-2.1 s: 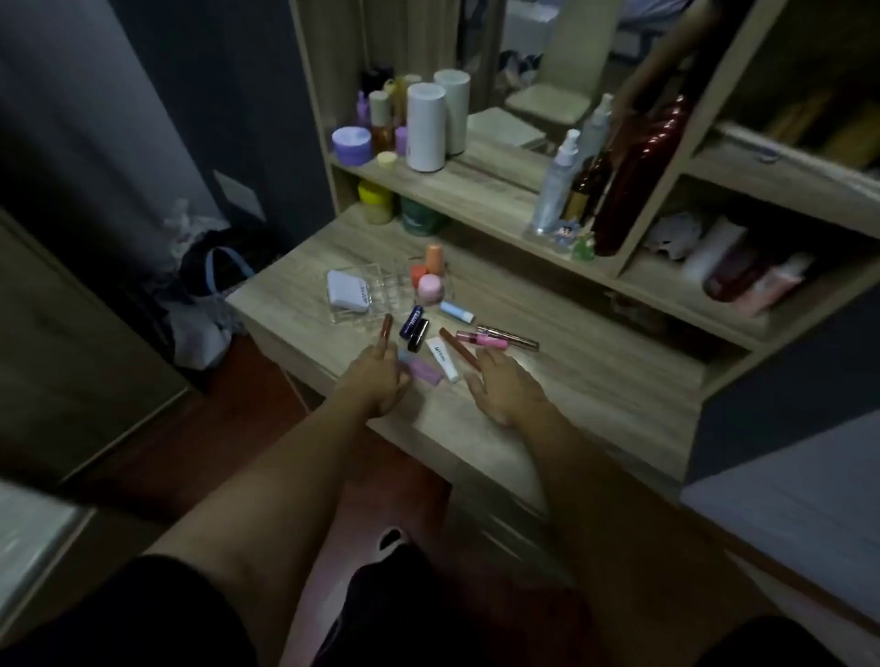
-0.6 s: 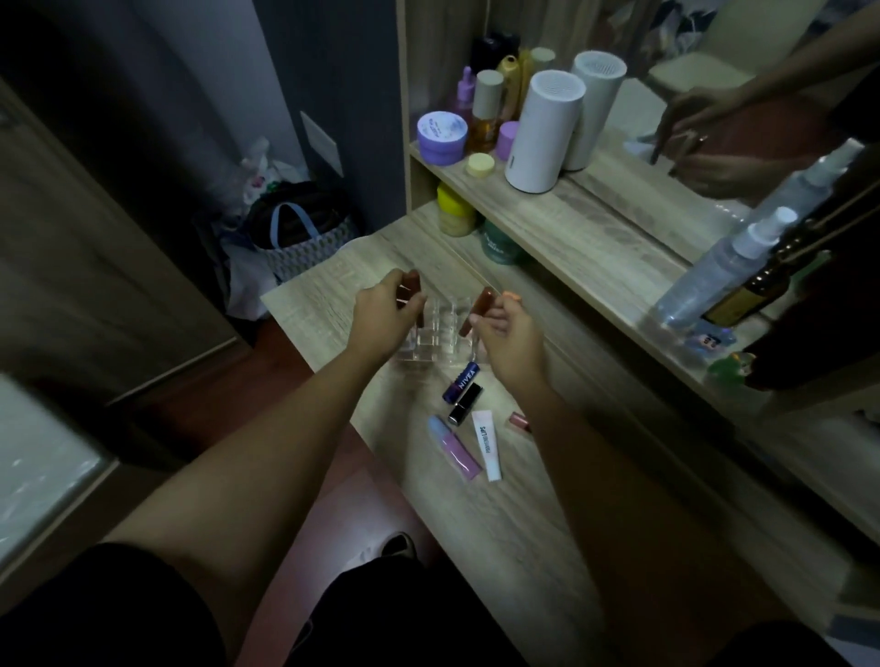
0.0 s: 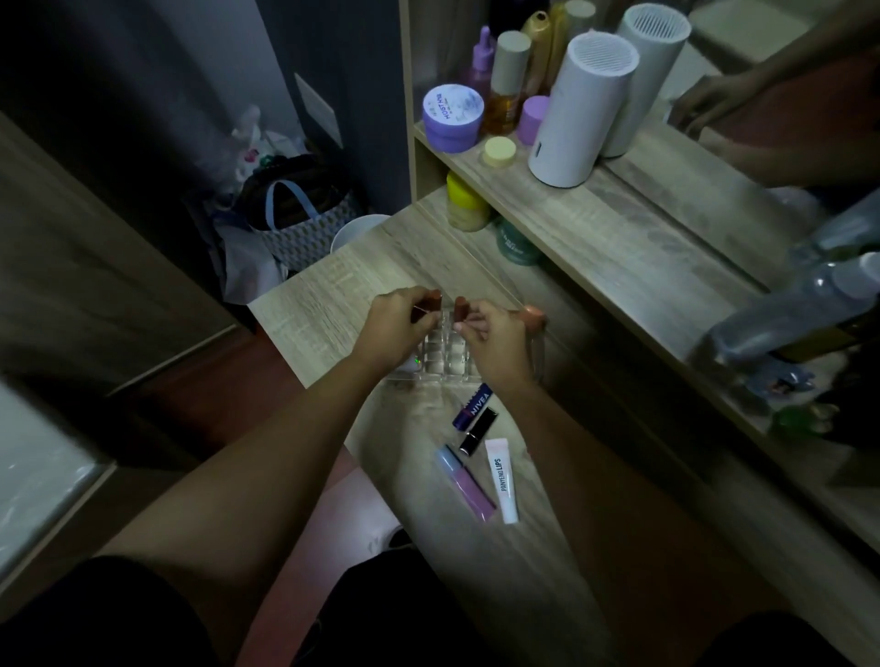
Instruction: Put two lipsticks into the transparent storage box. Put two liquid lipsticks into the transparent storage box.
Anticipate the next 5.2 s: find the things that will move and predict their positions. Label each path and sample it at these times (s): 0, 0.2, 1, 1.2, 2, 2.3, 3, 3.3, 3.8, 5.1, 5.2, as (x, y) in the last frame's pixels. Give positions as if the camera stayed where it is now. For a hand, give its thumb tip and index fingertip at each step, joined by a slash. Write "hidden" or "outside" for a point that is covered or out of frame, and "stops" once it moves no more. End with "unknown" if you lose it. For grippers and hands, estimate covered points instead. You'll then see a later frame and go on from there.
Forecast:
purple lip gloss with blue cap: (467, 483) (467, 483) (467, 483) (467, 483) (467, 488) (467, 507) (449, 361) (435, 337) (427, 329) (444, 359) (444, 359)
slim liquid lipstick with silver cap: hidden hidden hidden hidden (583, 456) (595, 452) (525, 353) (508, 310) (488, 313) (480, 313) (480, 313)
left hand: (436, 314)/(433, 298) (435, 313)/(434, 295) (423, 334)/(408, 306) (428, 377)/(417, 358) (474, 470)/(437, 454) (474, 485)/(446, 467) (453, 326)/(424, 333) (446, 321)/(412, 322) (443, 333)/(421, 323) (469, 411)/(456, 400) (479, 432)/(467, 425)
right hand: (462, 326)/(460, 313) (462, 325)/(461, 312) (483, 339)/(484, 318) (513, 373)/(510, 354) (592, 466)/(584, 448) (597, 458)/(585, 439) (533, 335)/(532, 315) (513, 314)/(519, 289) (489, 317)/(493, 296) (558, 405)/(559, 378) (568, 422)/(567, 397)

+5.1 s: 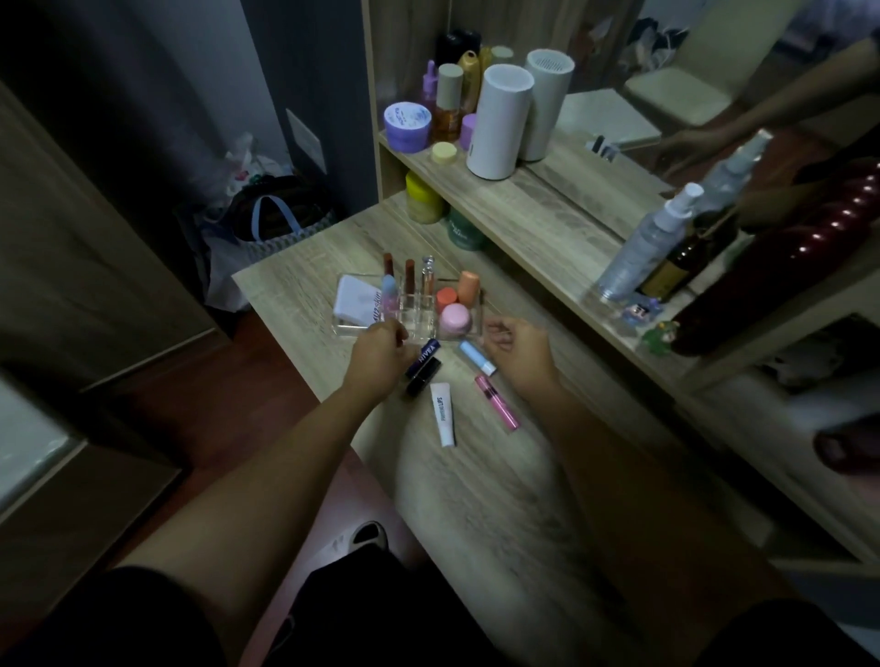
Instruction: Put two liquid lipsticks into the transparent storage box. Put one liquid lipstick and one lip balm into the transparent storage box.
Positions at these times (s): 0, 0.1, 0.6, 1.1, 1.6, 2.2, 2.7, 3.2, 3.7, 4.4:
pink liquid lipstick: (496, 402) (496, 402) (494, 414) (487, 414) (459, 395) (426, 382) (414, 332) (407, 291) stops
white lip balm tube: (443, 414) (443, 414) (447, 417) (444, 423) (444, 423) (448, 419) (464, 354) (437, 289) (428, 299) (426, 295)
left hand: (413, 348)/(403, 341) (421, 366)/(412, 362) (457, 429)/(442, 414) (439, 402)/(431, 404) (452, 375)/(449, 369) (413, 343)/(415, 345) (407, 300)/(412, 292) (407, 271)/(414, 262) (407, 287)/(410, 278) (402, 326)/(402, 324)
right hand: (486, 344)/(487, 324) (494, 359)/(495, 342) (493, 419)/(500, 405) (480, 419)/(487, 402) (459, 408)/(462, 386) (441, 420)/(461, 407) (466, 343)/(468, 334) (449, 293)/(449, 280) (436, 298)/(437, 288) (478, 329)/(479, 320)

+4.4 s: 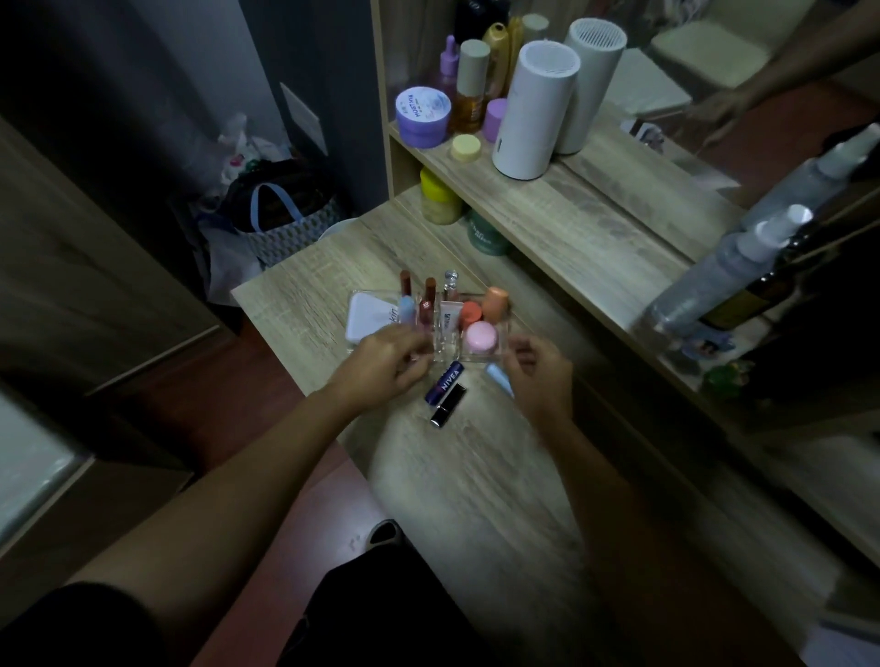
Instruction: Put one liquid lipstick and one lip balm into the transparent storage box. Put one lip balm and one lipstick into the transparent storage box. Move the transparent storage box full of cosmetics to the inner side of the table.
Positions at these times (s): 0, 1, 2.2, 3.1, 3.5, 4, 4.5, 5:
dark blue Nivea lip balm: (444, 384) (419, 403) (406, 338) stops
light blue lip balm: (500, 380) (494, 405) (428, 340) stops
black lipstick: (448, 404) (448, 404) (448, 404) (467, 348) (452, 337) (447, 342) stops
left hand: (424, 358)/(424, 354) (422, 412)/(410, 403) (399, 358)/(392, 344) (430, 432)/(436, 388) (430, 430)/(437, 387) (429, 429)/(433, 388) (381, 370)/(355, 336) (392, 361)/(361, 313)
right hand: (508, 355)/(509, 343) (492, 413)/(498, 396) (449, 373)/(461, 354) (473, 353)/(479, 327) (460, 344)/(463, 319) (455, 349)/(459, 319) (461, 380)/(500, 335) (460, 369)/(495, 325)

